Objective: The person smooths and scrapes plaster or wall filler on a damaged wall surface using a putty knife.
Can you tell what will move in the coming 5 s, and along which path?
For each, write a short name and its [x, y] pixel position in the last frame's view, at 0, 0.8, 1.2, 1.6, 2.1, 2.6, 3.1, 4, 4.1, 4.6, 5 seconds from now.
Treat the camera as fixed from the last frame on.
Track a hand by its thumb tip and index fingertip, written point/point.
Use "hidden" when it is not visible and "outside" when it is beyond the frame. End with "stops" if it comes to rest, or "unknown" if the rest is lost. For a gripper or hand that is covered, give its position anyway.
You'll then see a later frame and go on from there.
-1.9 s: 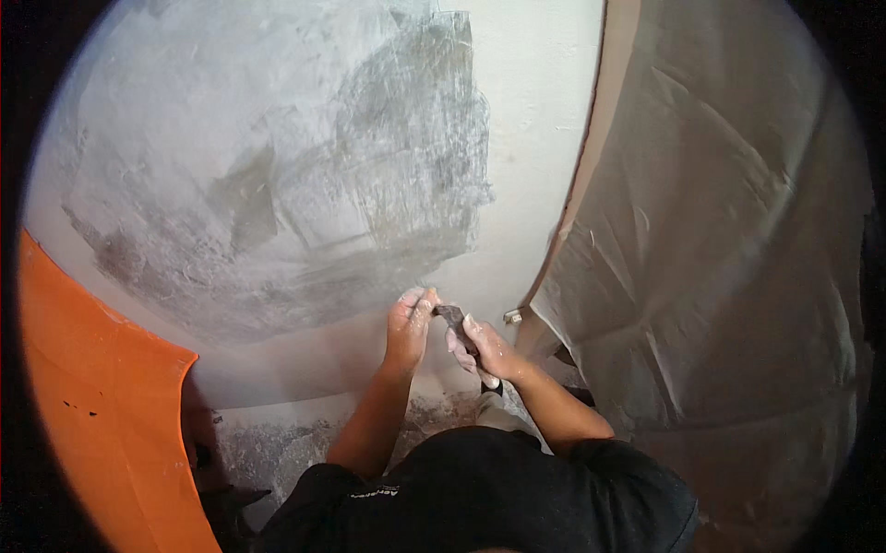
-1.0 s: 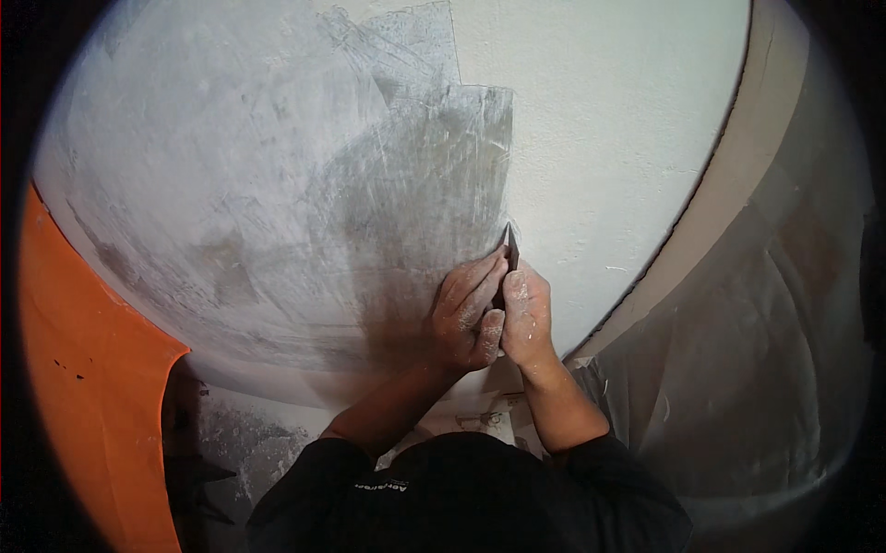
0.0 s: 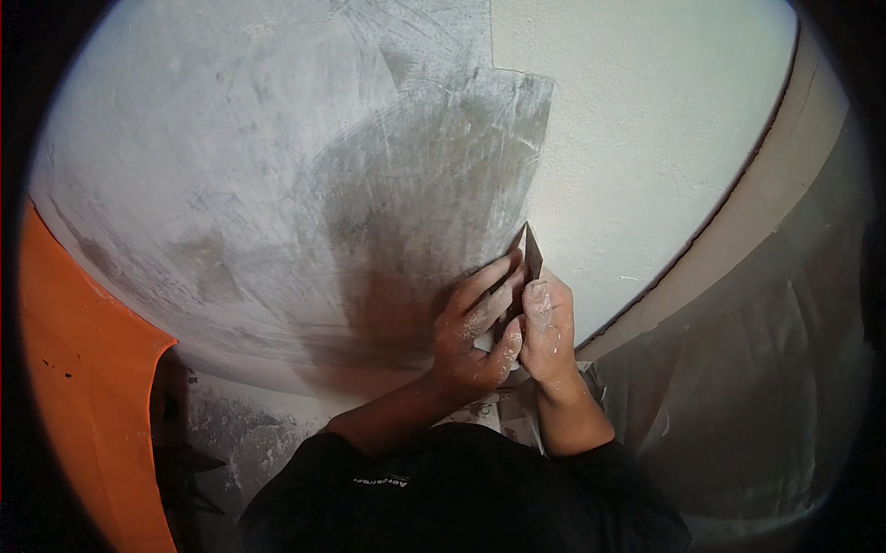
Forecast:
metal putty knife with wooden handle: [523, 283] [527, 275] [522, 296] [532, 285] [527, 286] [524, 278] [523, 274] [531, 262] [533, 256] [544, 212] [559, 181]
left hand: [513, 320]/[520, 274] [509, 309]/[518, 267] [500, 317]/[509, 282] [514, 343]/[519, 273] [527, 339]/[523, 273] [524, 285]/[524, 254] [522, 284]/[524, 253] [523, 277]/[526, 251] [527, 267]/[527, 241] [539, 230]/[536, 199] [551, 188]/[546, 151]
right hand: [528, 281]/[500, 284] [530, 271]/[501, 272] [528, 302]/[534, 276] [520, 285]/[538, 250] [508, 289]/[534, 247] [501, 286]/[525, 255] [508, 281]/[530, 250] [507, 272]/[529, 240] [510, 264]/[529, 236] [521, 227]/[536, 212] [539, 186]/[566, 143]

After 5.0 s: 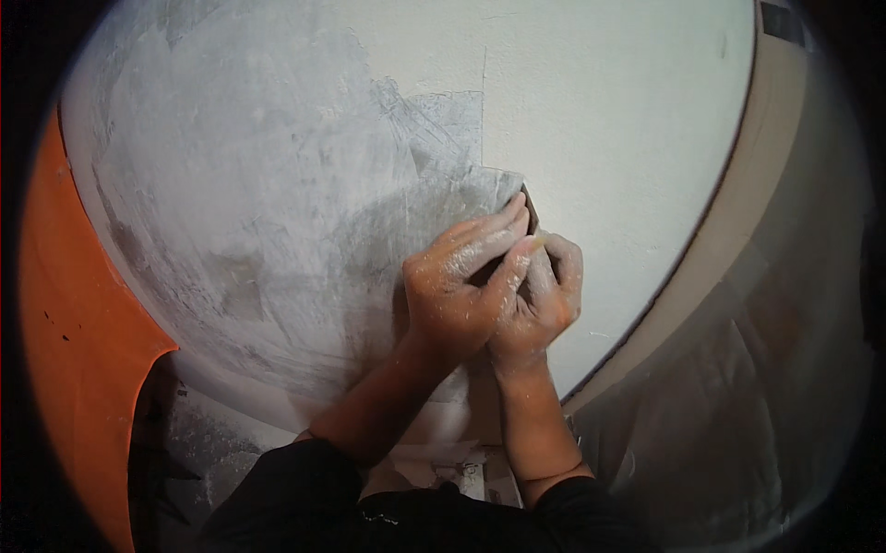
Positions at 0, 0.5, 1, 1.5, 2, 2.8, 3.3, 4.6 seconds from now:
metal putty knife with wooden handle: [527, 246] [448, 439] [402, 503] [405, 492] [462, 389] [479, 341] [485, 349] [470, 376]
left hand: [521, 251]/[518, 223] [444, 416]/[443, 405] [393, 481]/[390, 490] [409, 479]/[422, 484] [457, 352]/[482, 364] [482, 299]/[501, 308] [486, 301]/[499, 310] [469, 350]/[487, 352]
right hand: [513, 250]/[535, 217] [464, 418]/[452, 418] [398, 500]/[387, 503] [397, 494]/[390, 506] [467, 385]/[448, 397] [488, 322]/[467, 348] [493, 322]/[473, 352] [468, 388]/[460, 398]

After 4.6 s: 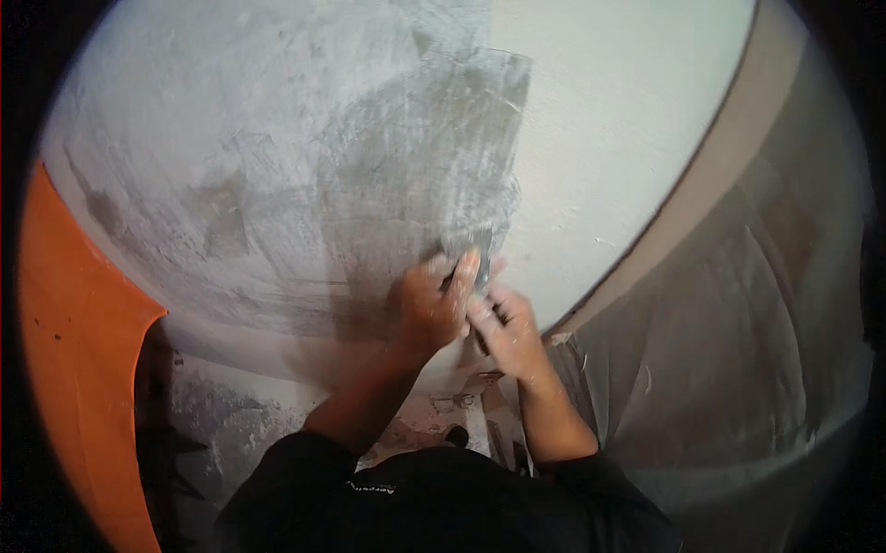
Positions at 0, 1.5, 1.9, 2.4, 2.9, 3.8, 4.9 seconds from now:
metal putty knife with wooden handle: [473, 286] [409, 467] [419, 462] [440, 398] [421, 403] [373, 388] [462, 351]
left hand: [473, 256]/[491, 259] [369, 456]/[372, 452] [407, 453]/[404, 445] [416, 403]/[415, 396] [405, 389]/[401, 383] [350, 366]/[348, 363] [463, 317]/[488, 327]
right hand: [472, 300]/[464, 313] [411, 484]/[410, 478] [413, 464]/[422, 456] [453, 399]/[448, 394] [426, 410]/[435, 405] [398, 401]/[391, 393] [469, 337]/[452, 343]

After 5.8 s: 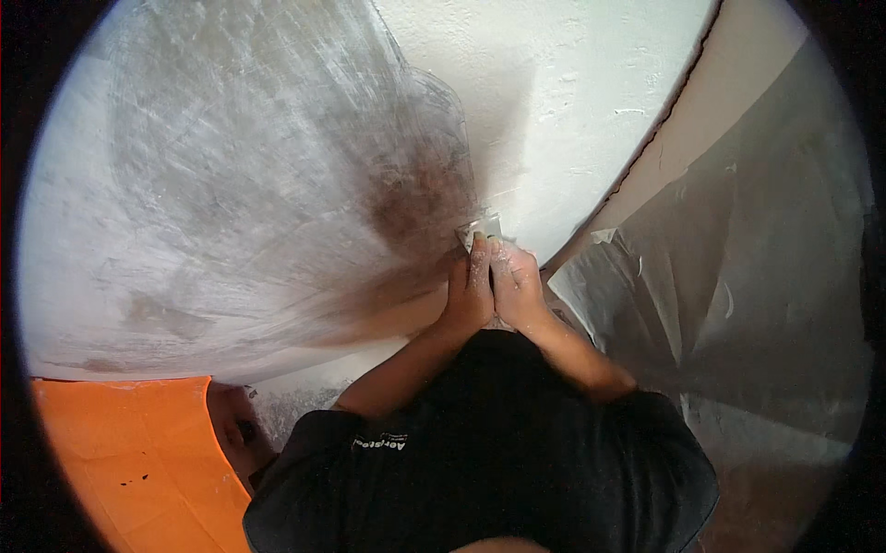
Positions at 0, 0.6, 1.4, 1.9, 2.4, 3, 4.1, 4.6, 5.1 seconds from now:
metal putty knife with wooden handle: [489, 270] [484, 266] [485, 267] [484, 263] [479, 267] [475, 264] [473, 267] stops
left hand: [483, 246]/[500, 258] [481, 251]/[492, 266] [476, 243]/[493, 252] [472, 238]/[488, 244] [468, 241]/[492, 243] [463, 241]/[490, 250] [468, 251]/[486, 259] [469, 261]/[469, 267] [456, 244]/[480, 257]
right hand: [492, 249]/[478, 256] [486, 254]/[476, 259] [488, 250]/[476, 259] [482, 248]/[473, 254] [481, 250]/[468, 252] [478, 246]/[468, 260] [479, 249]/[471, 263] [475, 250]/[464, 263] [471, 254]/[463, 266]

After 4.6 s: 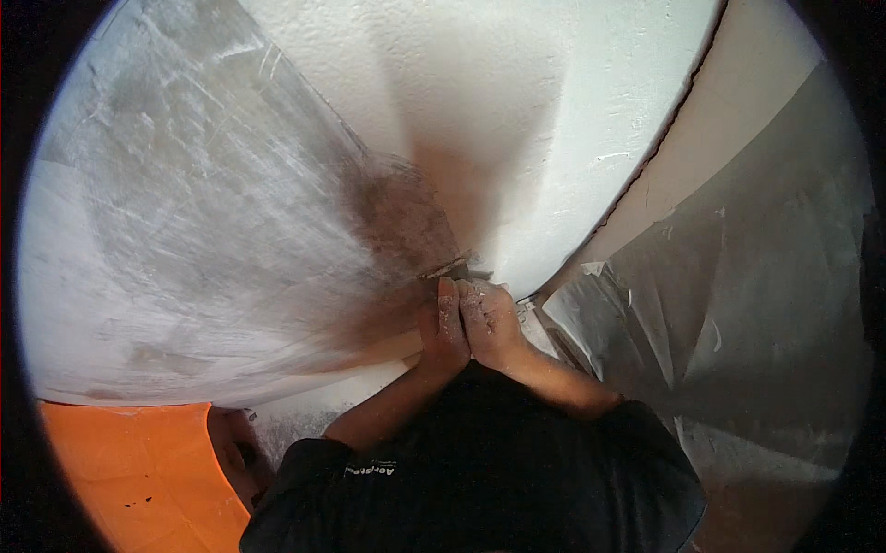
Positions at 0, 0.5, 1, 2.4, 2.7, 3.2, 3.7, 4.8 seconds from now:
metal putty knife with wooden handle: [458, 304] [457, 307] [454, 302] [484, 310] stops
left hand: [459, 297]/[461, 302] [446, 284]/[470, 293] [437, 273]/[469, 290] [472, 280]/[494, 295] [476, 284]/[493, 292] [480, 287]/[498, 300] [475, 282]/[495, 300] [474, 283]/[491, 295]
right hand: [464, 290]/[454, 302] [460, 293]/[453, 305] [456, 286]/[448, 291] [486, 293]/[474, 294] stops

